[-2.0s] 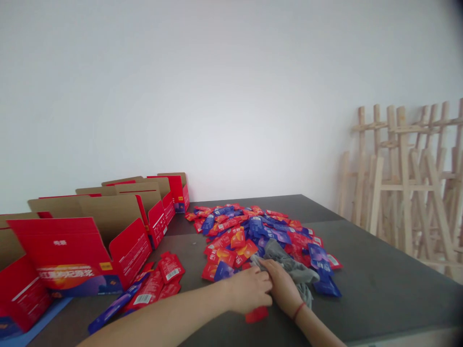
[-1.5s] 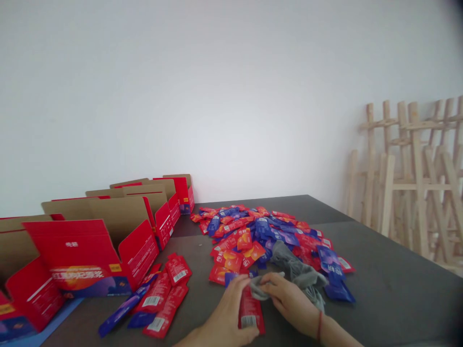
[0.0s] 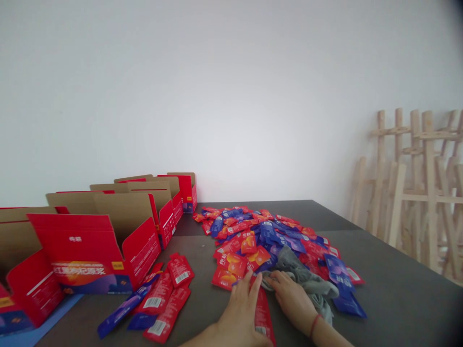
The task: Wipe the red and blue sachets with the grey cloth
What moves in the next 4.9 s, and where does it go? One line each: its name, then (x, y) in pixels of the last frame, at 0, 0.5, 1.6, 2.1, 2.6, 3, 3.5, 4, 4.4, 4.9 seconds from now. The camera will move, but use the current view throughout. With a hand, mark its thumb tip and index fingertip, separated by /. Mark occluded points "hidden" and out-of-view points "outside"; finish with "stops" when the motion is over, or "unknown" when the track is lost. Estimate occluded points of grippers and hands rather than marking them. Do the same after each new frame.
red sachet: (263, 315) (236, 313) (184, 282) stops
blue sachet: (247, 285) (247, 285) (275, 309) (274, 291) (278, 301) (282, 310) (278, 304) (276, 299) stops
left hand: outside/(259, 276) (237, 287)/(249, 262) (274, 338)/(276, 323) (260, 328)/(273, 333) unknown
right hand: (283, 293)/(264, 284) (282, 292)/(263, 281) (269, 292)/(257, 290) (273, 316)/(263, 310) (269, 316)/(263, 311) (269, 303)/(260, 295) (269, 307)/(261, 301) (273, 293)/(266, 285) (271, 292)/(263, 284) (285, 291)/(272, 281)

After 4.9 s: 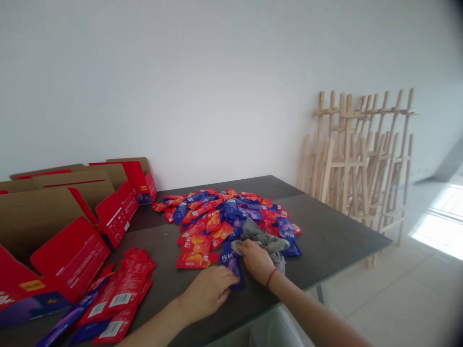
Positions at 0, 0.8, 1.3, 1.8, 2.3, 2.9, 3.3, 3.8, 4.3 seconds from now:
blue sachet: (231, 266) (234, 278) (235, 279) (233, 272) (234, 273) (155, 285) (150, 294) stops
red sachet: (195, 260) (195, 260) (195, 260) (195, 260) (195, 260) (195, 260) (209, 261) (229, 269) (227, 267)
left hand: (226, 289)/(240, 285) (230, 290)/(231, 291) (218, 283)/(227, 281) (232, 299)/(228, 251) (234, 299)/(233, 256) (157, 300)/(163, 281) (196, 274)/(202, 268) (221, 289)/(229, 284) (224, 292)/(227, 275)
right hand: (246, 255)/(235, 250) (243, 274)/(230, 274) (251, 284)/(231, 278) (242, 259)/(229, 258) (245, 256)/(232, 251) (245, 259)/(232, 255) (246, 258)/(232, 253) (234, 261)/(222, 259) (238, 275)/(225, 278)

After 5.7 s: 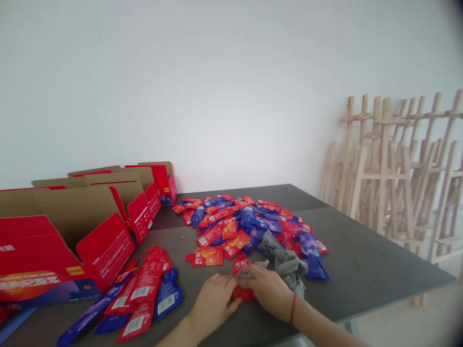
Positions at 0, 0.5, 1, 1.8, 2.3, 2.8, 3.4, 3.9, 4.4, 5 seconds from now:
grey cloth: (281, 261) (283, 258) (283, 259) (283, 263) (288, 262) (287, 261) (287, 259) (286, 263) (287, 264) (287, 268)
red sachet: (243, 280) (245, 275) (248, 292) (242, 283) (242, 276) (217, 269) (178, 257) stops
red sachet: (207, 256) (207, 256) (207, 256) (207, 256) (207, 256) (207, 256) (251, 278) (251, 289) (250, 277) (251, 275)
left hand: (236, 302)/(239, 290) (240, 294)/(250, 267) (241, 301)/(241, 288) (245, 319)/(245, 263) (231, 298)/(246, 281) unknown
right hand: (253, 286)/(237, 286) (257, 263)/(244, 256) (257, 279)/(241, 271) (257, 297)/(238, 294) (261, 272)/(248, 264) (261, 273)/(247, 267) (263, 266)/(250, 258) (260, 288)/(243, 288) (259, 294)/(249, 301) (267, 306)/(251, 312)

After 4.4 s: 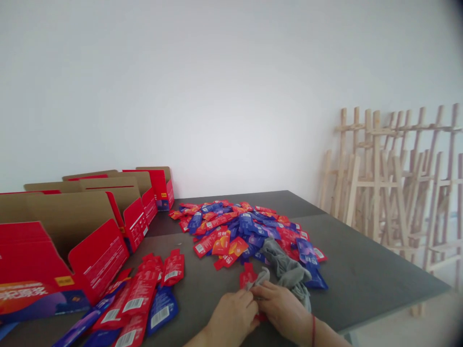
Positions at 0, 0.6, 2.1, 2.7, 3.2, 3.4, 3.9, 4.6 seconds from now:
grey cloth: (286, 273) (285, 277) (281, 268) (285, 267) (286, 265) (286, 265) (285, 264) (284, 267)
red sachet: (249, 286) (249, 285) (242, 296) (245, 294) (218, 297) (184, 287) (176, 289) (176, 289)
red sachet: (221, 244) (221, 244) (221, 244) (221, 244) (221, 244) (221, 244) (227, 242) (246, 282)
left hand: (256, 325)/(253, 315) (257, 330)/(247, 314) (242, 318)/(236, 266) (247, 322)/(242, 270) (214, 316)/(227, 284) (185, 296)/(190, 281) (210, 261)/(211, 244) (238, 279)/(239, 261)
right hand: (257, 304)/(247, 312) (265, 317)/(249, 324) (245, 280)/(233, 279) (259, 277)/(245, 268) (260, 274)/(246, 267) (259, 274)/(246, 269) (260, 274)/(246, 268) (262, 290)/(242, 279)

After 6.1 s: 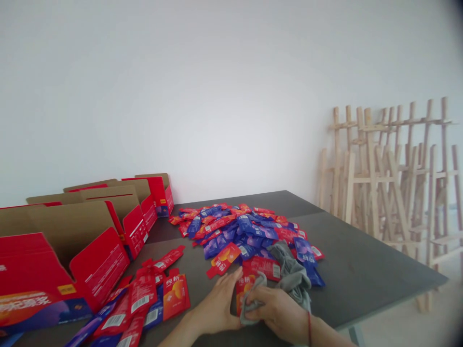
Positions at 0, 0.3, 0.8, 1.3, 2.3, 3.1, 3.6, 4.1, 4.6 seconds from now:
grey cloth: (288, 278) (292, 270) (293, 270) (293, 270) (294, 273) stops
red sachet: (246, 292) (249, 298) (251, 284) (251, 289) (248, 297) (242, 296) (158, 290) (164, 294) (164, 294)
red sachet: (225, 258) (225, 258) (225, 258) (225, 258) (225, 258) (225, 258) (225, 258) (231, 255) (245, 302)
left hand: (243, 329)/(243, 270) (242, 330)/(247, 278) (253, 310)/(255, 309) (238, 302)/(235, 307) (256, 337)/(244, 271) (229, 318)/(237, 294) (139, 311)/(149, 298) (224, 271)/(229, 257) (233, 301)/(236, 272)
right hand: (259, 309)/(243, 316) (263, 281)/(249, 273) (264, 277)/(251, 271) (264, 282)/(247, 271) (268, 300)/(248, 296) (267, 295)/(247, 284) (266, 295)/(247, 286) (269, 291)/(250, 278) (266, 303)/(247, 301)

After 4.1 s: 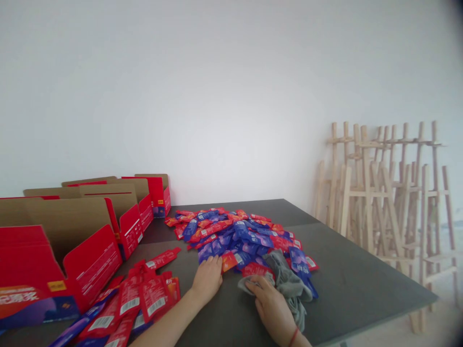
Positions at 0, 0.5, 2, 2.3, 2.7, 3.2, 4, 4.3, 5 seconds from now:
grey cloth: (287, 282) (286, 284) (289, 284) (282, 287) (289, 285) (288, 282) (284, 287) (289, 286) (298, 289)
red sachet: (227, 261) (238, 310) (238, 313) (237, 314) (242, 319) (235, 285) (237, 302) (239, 306) (164, 303)
left hand: (218, 278)/(224, 263) (225, 310)/(230, 280) outside/(232, 287) outside/(237, 284) (241, 343)/(252, 294) (242, 326)/(243, 330) (234, 337)/(231, 296) (244, 346)/(246, 282) (167, 317)/(174, 293)
right hand: (262, 302)/(244, 287) (258, 314)/(239, 311) (258, 306)/(239, 300) (231, 336)/(226, 329) (258, 286)/(242, 277) (256, 288)/(241, 279) (244, 312)/(228, 310) (257, 298)/(239, 286) (263, 287)/(258, 278)

